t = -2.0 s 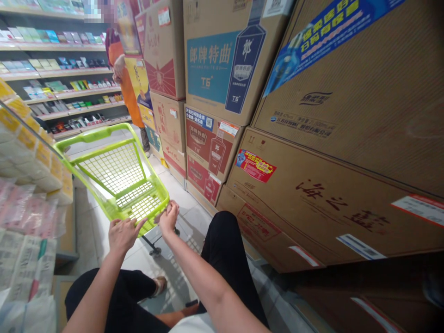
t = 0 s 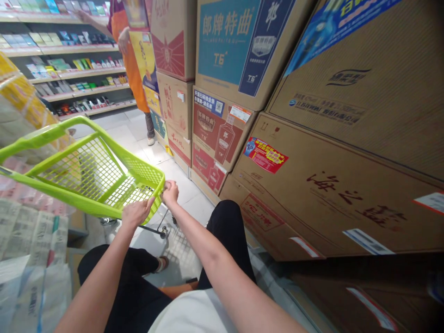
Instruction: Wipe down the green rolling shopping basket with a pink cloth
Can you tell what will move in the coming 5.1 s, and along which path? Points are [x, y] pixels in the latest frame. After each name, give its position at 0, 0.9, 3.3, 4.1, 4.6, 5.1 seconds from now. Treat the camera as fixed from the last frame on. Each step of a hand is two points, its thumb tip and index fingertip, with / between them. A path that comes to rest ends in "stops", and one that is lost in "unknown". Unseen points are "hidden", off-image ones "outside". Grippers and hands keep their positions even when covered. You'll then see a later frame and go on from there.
green rolling shopping basket: [99, 176] [93, 175] [90, 181] [89, 181] [93, 179] [99, 175]
pink cloth: [165, 190] [160, 201] hidden hidden [157, 209] [159, 203]
left hand: [153, 199]/[147, 207] [147, 201]/[143, 209] [140, 211]/[140, 212] [143, 207]/[142, 217] [145, 208]/[144, 217] [149, 205]/[149, 212]

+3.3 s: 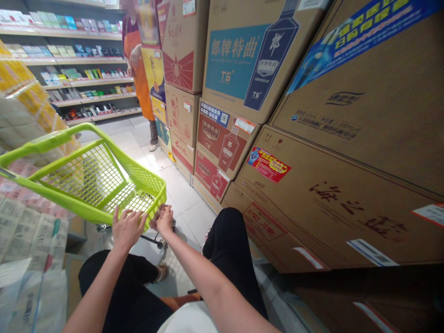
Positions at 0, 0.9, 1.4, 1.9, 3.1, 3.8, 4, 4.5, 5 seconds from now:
green rolling shopping basket: [99, 183] [98, 182] [102, 181] [108, 177] [112, 180] [111, 183] [112, 183] [110, 185] [113, 187]
pink cloth: hidden hidden [161, 213] [164, 207] [167, 216] [168, 213] [174, 197] [170, 207] [169, 208]
left hand: [145, 215]/[144, 216] [149, 210]/[147, 221] [151, 211]/[149, 221] [155, 209]/[153, 216] [154, 203]/[154, 206] [161, 203]/[158, 206] [162, 203]/[159, 206] [145, 204]/[142, 205] [158, 201]/[154, 203]

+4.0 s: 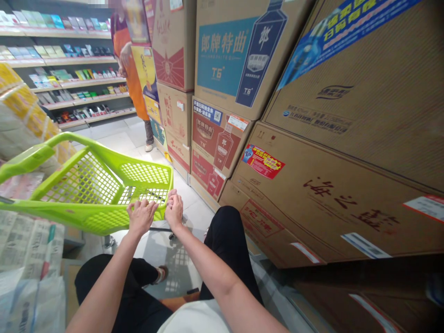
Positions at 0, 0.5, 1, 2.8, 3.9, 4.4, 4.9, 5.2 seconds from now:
green rolling shopping basket: [105, 187] [103, 189] [106, 191] [110, 196] [111, 193] [108, 194] [114, 193] [116, 191]
pink cloth: [170, 199] [166, 209] [165, 210] [170, 217] [164, 203] [144, 199] [149, 202] [173, 193]
left hand: [157, 205]/[155, 208] [140, 207]/[138, 208] [153, 203]/[149, 205] [155, 204]/[151, 204] [140, 205]/[137, 205] [138, 208]/[133, 208] [146, 204]/[141, 205] [132, 206]/[129, 207]
right hand: [171, 207]/[167, 204] [169, 213]/[164, 208] [169, 213]/[163, 207] [175, 213]/[173, 206] [166, 200]/[163, 191] [147, 204]/[151, 203] [153, 202]/[154, 194] [172, 193]/[171, 185]

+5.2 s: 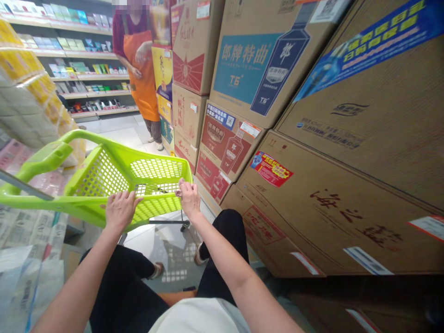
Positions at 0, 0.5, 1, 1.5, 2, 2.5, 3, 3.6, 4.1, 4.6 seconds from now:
green rolling shopping basket: [127, 182] [130, 183] [129, 185] [130, 185] [132, 184] [135, 184] stops
pink cloth: [180, 191] [169, 198] [172, 202] [163, 206] [188, 192] [171, 192] [158, 199] [188, 193] [186, 198] hidden
left hand: [141, 198]/[136, 199] [144, 196]/[141, 197] [145, 200]/[140, 202] [148, 202]/[142, 202] [140, 198]/[136, 199] [136, 199]/[134, 200] [140, 199]/[139, 200] [134, 196]/[128, 198] [157, 196]/[153, 195] [149, 194]/[152, 193]
right hand: [179, 190]/[178, 182] [169, 202]/[165, 193] [173, 202]/[170, 195] [163, 208]/[159, 202] [188, 190]/[184, 187] [171, 196]/[168, 194] [158, 201]/[155, 194] [189, 194]/[186, 192] [185, 200]/[183, 196] unknown

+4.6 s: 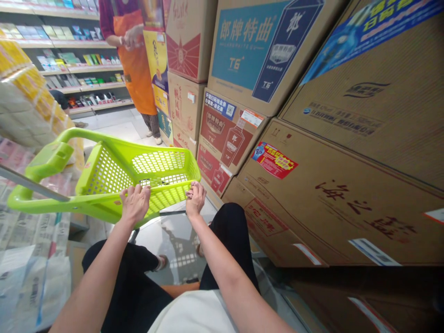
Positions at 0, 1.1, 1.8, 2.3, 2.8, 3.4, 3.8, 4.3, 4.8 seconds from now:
left hand: [147, 191]/[150, 190] [145, 190]/[144, 194] [145, 190]/[144, 194] [146, 190]/[143, 193] [146, 190]/[143, 193] [147, 190]/[148, 191] [152, 191]/[151, 192] [137, 194]/[145, 188] [142, 195]/[150, 188]

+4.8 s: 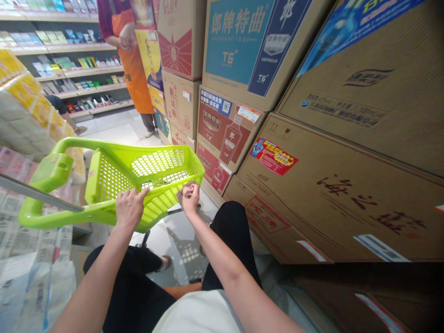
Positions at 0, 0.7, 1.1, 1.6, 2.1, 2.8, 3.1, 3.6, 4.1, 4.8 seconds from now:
pink cloth: [184, 192] [179, 197] [175, 200] [173, 198] [172, 195] [172, 198] [184, 187] [163, 201] [171, 194] [181, 186]
left hand: [139, 198]/[148, 190] [145, 196]/[151, 189] [146, 194]/[145, 193] [143, 193]/[141, 194] [146, 192]/[142, 194] [139, 198]/[143, 188] [140, 196]/[140, 192] [140, 197]/[140, 196] [143, 196]/[144, 193] [126, 199]/[127, 197]
right hand: [187, 192]/[188, 189] [182, 194]/[185, 190] [179, 195]/[181, 190] [174, 197]/[176, 192] [172, 197]/[174, 192] [170, 199]/[174, 193] [179, 182]/[184, 177] [164, 198]/[163, 189] unknown

